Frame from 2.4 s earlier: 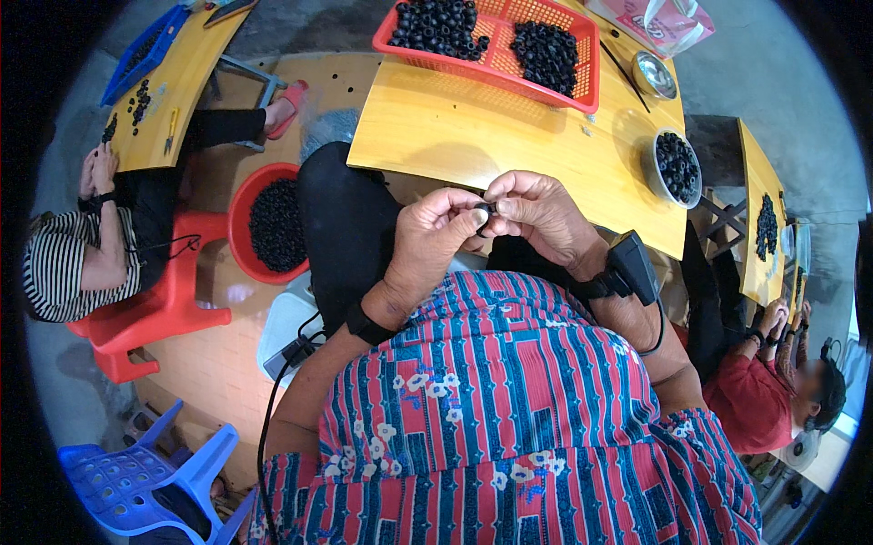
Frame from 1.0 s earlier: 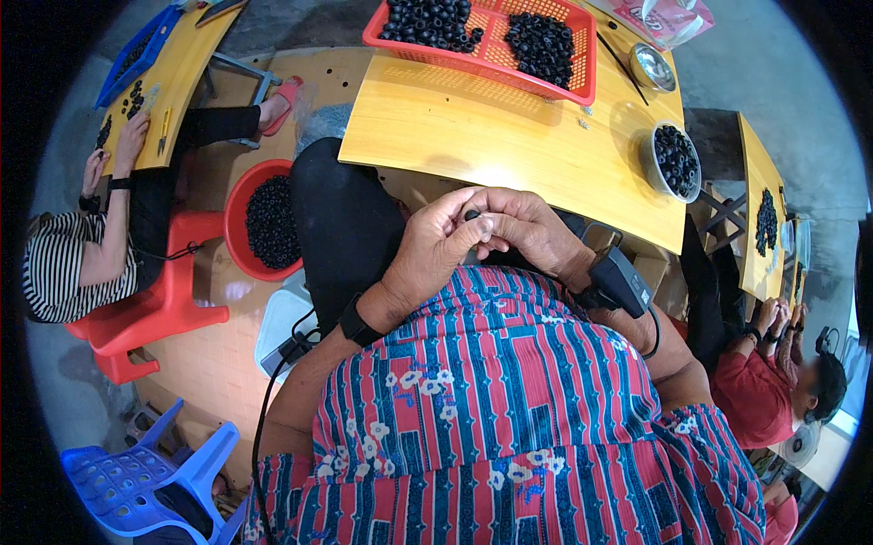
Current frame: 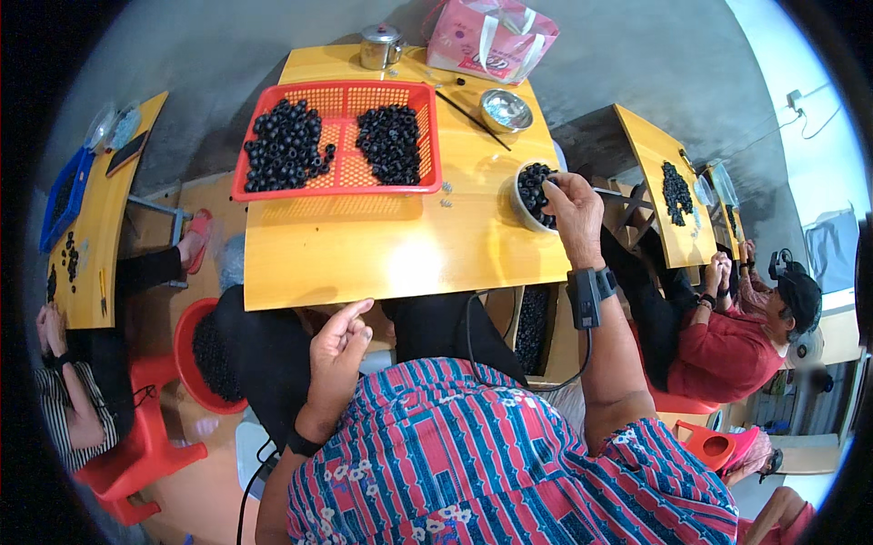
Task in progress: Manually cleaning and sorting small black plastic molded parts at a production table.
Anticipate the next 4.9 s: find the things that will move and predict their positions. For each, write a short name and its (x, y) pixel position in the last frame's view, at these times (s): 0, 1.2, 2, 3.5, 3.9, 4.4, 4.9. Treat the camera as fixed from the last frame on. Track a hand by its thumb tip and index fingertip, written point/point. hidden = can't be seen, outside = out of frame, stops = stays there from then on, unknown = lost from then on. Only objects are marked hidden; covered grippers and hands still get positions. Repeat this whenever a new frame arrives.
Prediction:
black round plastic cap: hidden (330, 150) (339, 146) (353, 297) stops
left hand: (367, 329)/(369, 302) (354, 313)/(362, 290) (356, 308)/(365, 282) (345, 298)/(356, 294) stops
right hand: (546, 183)/(547, 180) (354, 156)/(346, 144) (346, 151)/(343, 144) (439, 225)/(434, 208) (423, 221)/(427, 203) (423, 220)/(424, 206) (390, 243)/(386, 235)

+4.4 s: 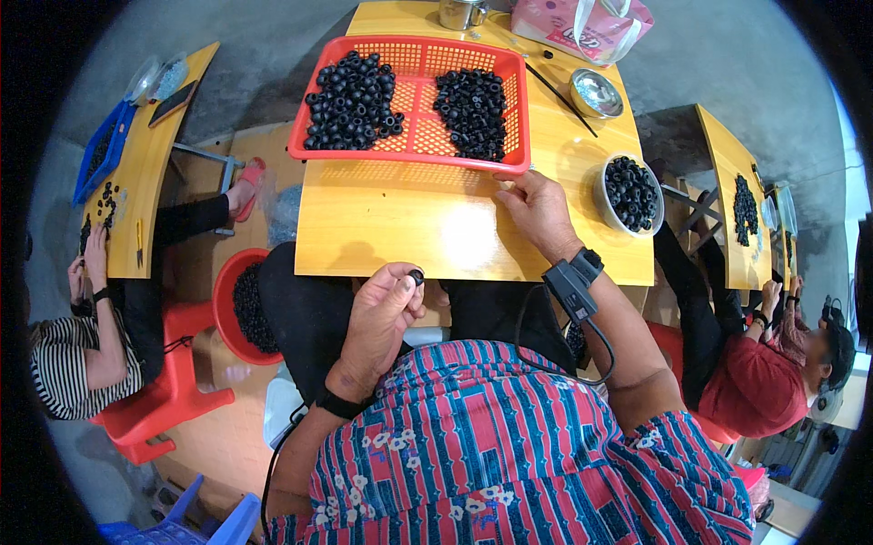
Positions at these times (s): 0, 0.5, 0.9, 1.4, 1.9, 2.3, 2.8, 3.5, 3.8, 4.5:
black round plastic cap: (416, 277) (416, 271) (420, 274) (423, 287) (432, 293) (432, 294) (433, 292) (437, 289) (440, 289) (442, 295)
left hand: (407, 278)/(418, 274) (406, 274)/(417, 267) (412, 278)/(420, 268) (419, 295)/(425, 281) (429, 300)/(435, 287) (431, 300)/(436, 287) (432, 301)/(435, 287) (433, 300)/(436, 285) (436, 301)/(439, 286) (440, 306)/(444, 291)
right hand: (500, 198)/(503, 183) (463, 218)/(460, 209) (482, 227)/(470, 216) (449, 272)/(440, 262) (444, 286)/(437, 274) (438, 288)/(432, 274) (457, 228)/(451, 225) (467, 146)/(464, 138) (468, 135)/(470, 136) (469, 141)/(463, 141)

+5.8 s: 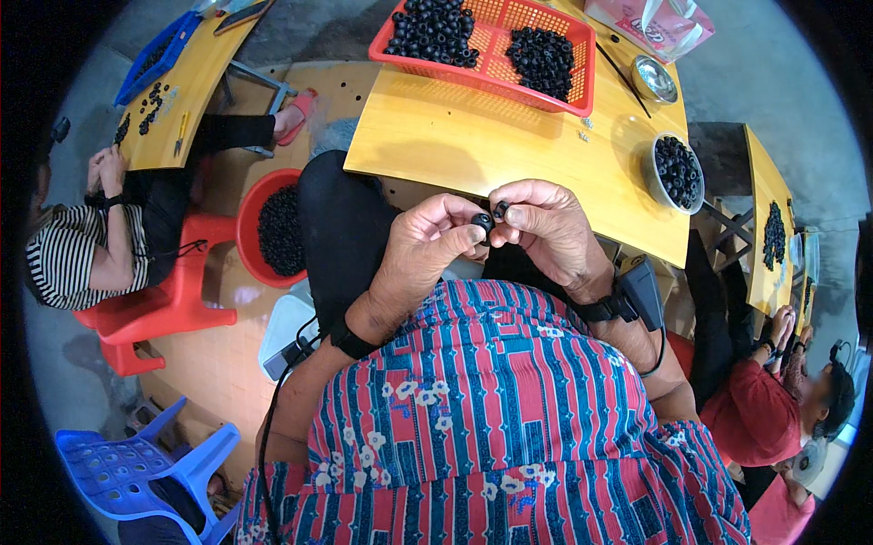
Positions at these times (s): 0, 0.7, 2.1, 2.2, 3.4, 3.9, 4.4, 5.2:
black round plastic cap: (482, 222) (482, 223) (475, 223) (475, 224) (466, 215) (465, 208) stops
black plastic ring insert: (502, 210) (492, 213) (484, 220) (484, 220) (474, 213) (473, 207) (475, 207) hidden
left hand: (479, 229)/(482, 218) (481, 234)/(481, 222) (473, 235)/(473, 224) (473, 234)/(473, 224) (466, 222)/(466, 214) (467, 218)/(467, 209) (468, 218)/(467, 208) (467, 217)/(467, 199)
right hand: (510, 212)/(494, 196) (500, 217)/(486, 202) (491, 222)/(479, 212) (490, 223)/(478, 213) (485, 212)/(471, 207) (483, 205)/(471, 199) (484, 199)/(470, 196) (485, 197)/(466, 214)

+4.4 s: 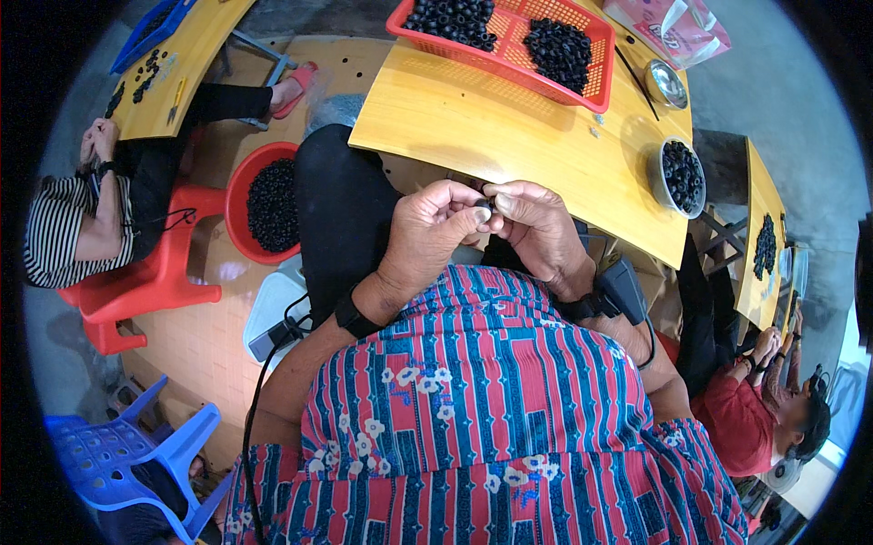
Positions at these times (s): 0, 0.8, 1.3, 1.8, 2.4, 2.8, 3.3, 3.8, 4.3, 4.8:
black round plastic cap: (484, 204) (484, 202) (484, 203) (492, 203) (682, 167) hidden hidden hidden hidden hidden
black round plastic cap: hidden hidden hidden hidden hidden hidden hidden (494, 59) (508, 53) (482, 184)
left hand: (485, 214)/(484, 204) (484, 213)/(485, 194) (497, 215)/(498, 184) (502, 214)/(504, 189) (486, 217)/(493, 192) (483, 219)/(492, 195) (494, 226)/(509, 200) (491, 224)/(505, 198) (488, 221)/(502, 196) (481, 194)/(478, 171)
right hand: (502, 195)/(487, 191) (505, 193)/(483, 210) (493, 211)/(474, 207) (495, 211)/(477, 209) (675, 170)/(684, 168) (694, 157)/(692, 148) (552, 72)/(546, 62) (506, 66)/(499, 55) (516, 60)/(514, 51) (491, 191)/(487, 187)

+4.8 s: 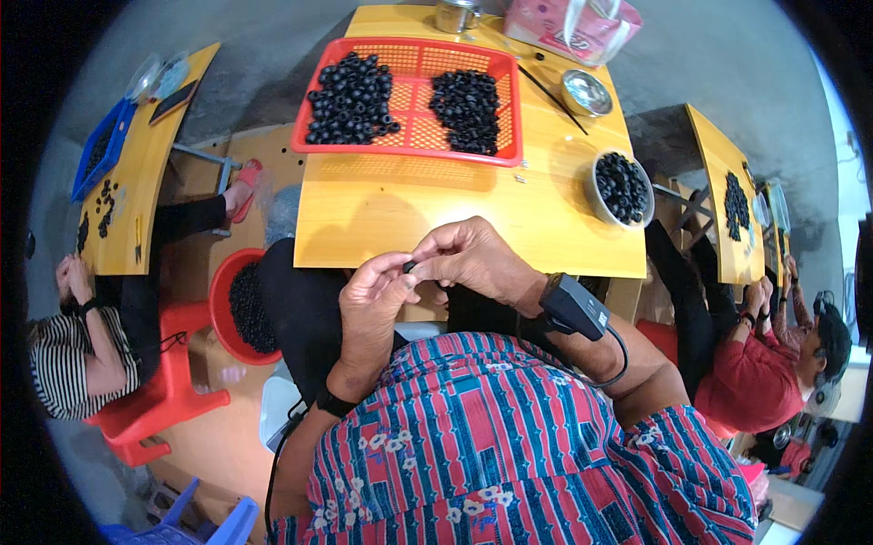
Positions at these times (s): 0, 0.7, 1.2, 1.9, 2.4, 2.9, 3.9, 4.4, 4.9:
black round plastic cap: (409, 267) (427, 280) (432, 283) stops
small clear disc: (520, 178) (520, 182) (526, 192) (532, 192) (530, 197) (521, 205) (523, 192) (531, 199) (534, 206)
left hand: (410, 277)/(405, 254) (422, 282)/(428, 269) (427, 284)/(432, 273) stops
right hand: (417, 274)/(415, 268) (514, 198)/(512, 194) (538, 201)/(538, 197) (540, 199)/(540, 197) (542, 199)/(538, 198) (529, 206)/(528, 202) (537, 194)/(534, 190) (542, 191)/(538, 185) (544, 210)/(543, 203)

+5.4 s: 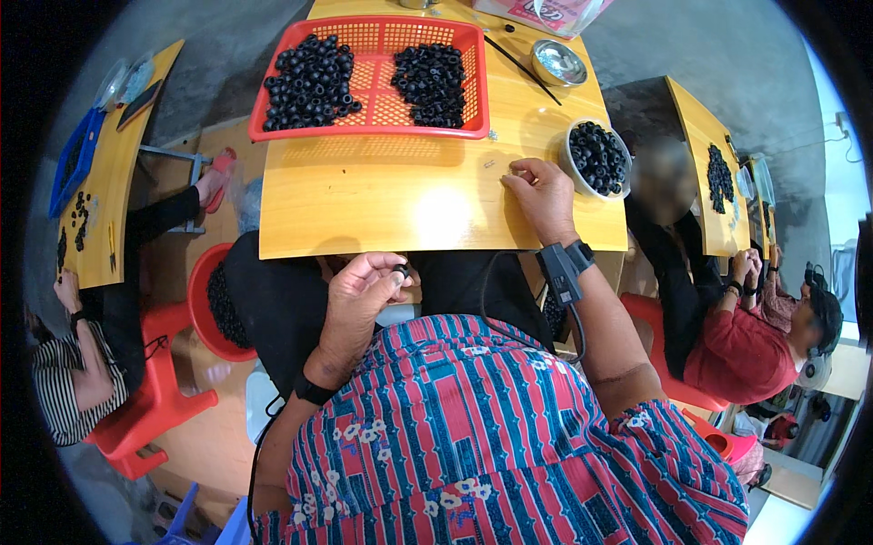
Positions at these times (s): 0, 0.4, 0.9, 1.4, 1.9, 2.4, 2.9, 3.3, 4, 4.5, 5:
right hand: (513, 177)/(518, 169) (510, 176)/(516, 174) (515, 171)/(522, 172) (522, 168)/(525, 166) (533, 163)/(528, 158) (424, 241)/(415, 234) (411, 260)/(402, 256) (409, 269)/(398, 262) (426, 184)/(419, 186) (427, 117)/(420, 113) (436, 132)/(431, 127)

